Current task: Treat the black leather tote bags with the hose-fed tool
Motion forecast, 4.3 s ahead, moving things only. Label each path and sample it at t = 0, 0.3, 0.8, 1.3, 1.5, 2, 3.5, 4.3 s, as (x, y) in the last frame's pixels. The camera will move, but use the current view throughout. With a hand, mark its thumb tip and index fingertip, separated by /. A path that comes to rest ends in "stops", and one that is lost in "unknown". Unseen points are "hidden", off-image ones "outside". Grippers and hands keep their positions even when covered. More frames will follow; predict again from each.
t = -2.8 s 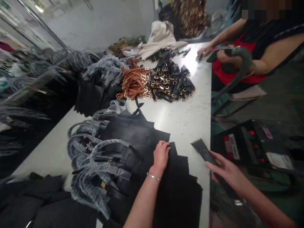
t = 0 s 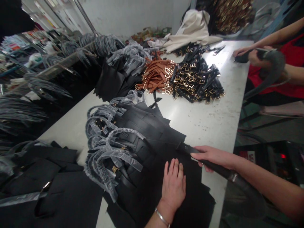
black hose-fed nozzle tool: (202, 158) (199, 155) (211, 155) (213, 162) (210, 161) (200, 158) hidden (151, 222)
left hand: (186, 176)/(183, 163) (185, 175)/(183, 164) (180, 149)/(182, 149) (183, 146)/(183, 148) (176, 138)/(179, 137) (164, 196)/(165, 184) (180, 214)/(180, 200) outside/(189, 217)
right hand: (192, 154)/(193, 158) (189, 150)/(189, 150) (209, 157)/(208, 150) (213, 165)/(211, 157) (207, 162)/(206, 153) (193, 152)/(195, 157) unknown

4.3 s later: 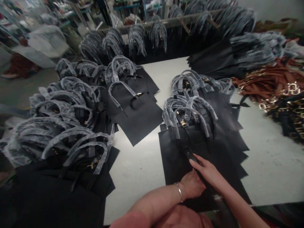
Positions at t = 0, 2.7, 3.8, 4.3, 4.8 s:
black hose-fed nozzle tool: (193, 160) hidden hidden (213, 185) (206, 174)
left hand: (206, 187)/(207, 184) (187, 145)/(185, 144) unknown

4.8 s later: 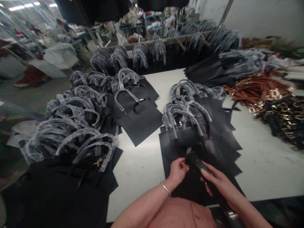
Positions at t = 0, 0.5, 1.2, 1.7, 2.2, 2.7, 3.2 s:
black hose-fed nozzle tool: (201, 168) (204, 174) (212, 172) (209, 168) (244, 177) (232, 179) (209, 160)
black leather tote bag: (186, 170) (186, 170) (188, 173) (194, 181) (176, 184) (188, 178) (186, 173)
left hand: (188, 169)/(190, 163) (168, 154)/(165, 150) (179, 152)/(177, 148) (192, 161)/(189, 153) (163, 125)/(162, 122) (195, 164)/(198, 163) (193, 173)/(196, 166)
right hand: (202, 169)/(200, 162) (204, 176)/(203, 168) (215, 179)/(213, 169) (211, 171)/(204, 159) (248, 180)/(240, 168) (234, 183)/(231, 174) (209, 160)/(208, 155)

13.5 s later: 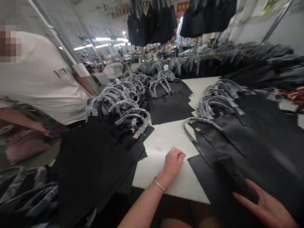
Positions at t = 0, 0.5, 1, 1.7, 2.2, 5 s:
black hose-fed nozzle tool: hidden (213, 174) (193, 162) (208, 161) (220, 161) hidden
black leather tote bag: (233, 187) (233, 187) (233, 187) (233, 187) (233, 187) (214, 207)
left hand: (186, 155)/(186, 158) (213, 203)/(215, 196) (215, 208)/(214, 195) (186, 166)/(188, 162) (213, 187)/(213, 176) (191, 164)/(188, 157)

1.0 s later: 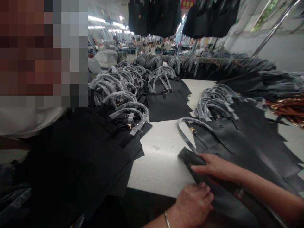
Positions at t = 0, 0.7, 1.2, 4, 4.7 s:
black hose-fed nozzle tool: (197, 164) (211, 164) (223, 165) hidden (215, 170)
black leather tote bag: (228, 187) (228, 187) (228, 187) (223, 213) (204, 197)
left hand: (216, 211)/(214, 198) (192, 170)/(194, 165) (213, 190)/(213, 178) (194, 167)/(192, 159) (204, 181)/(206, 183)

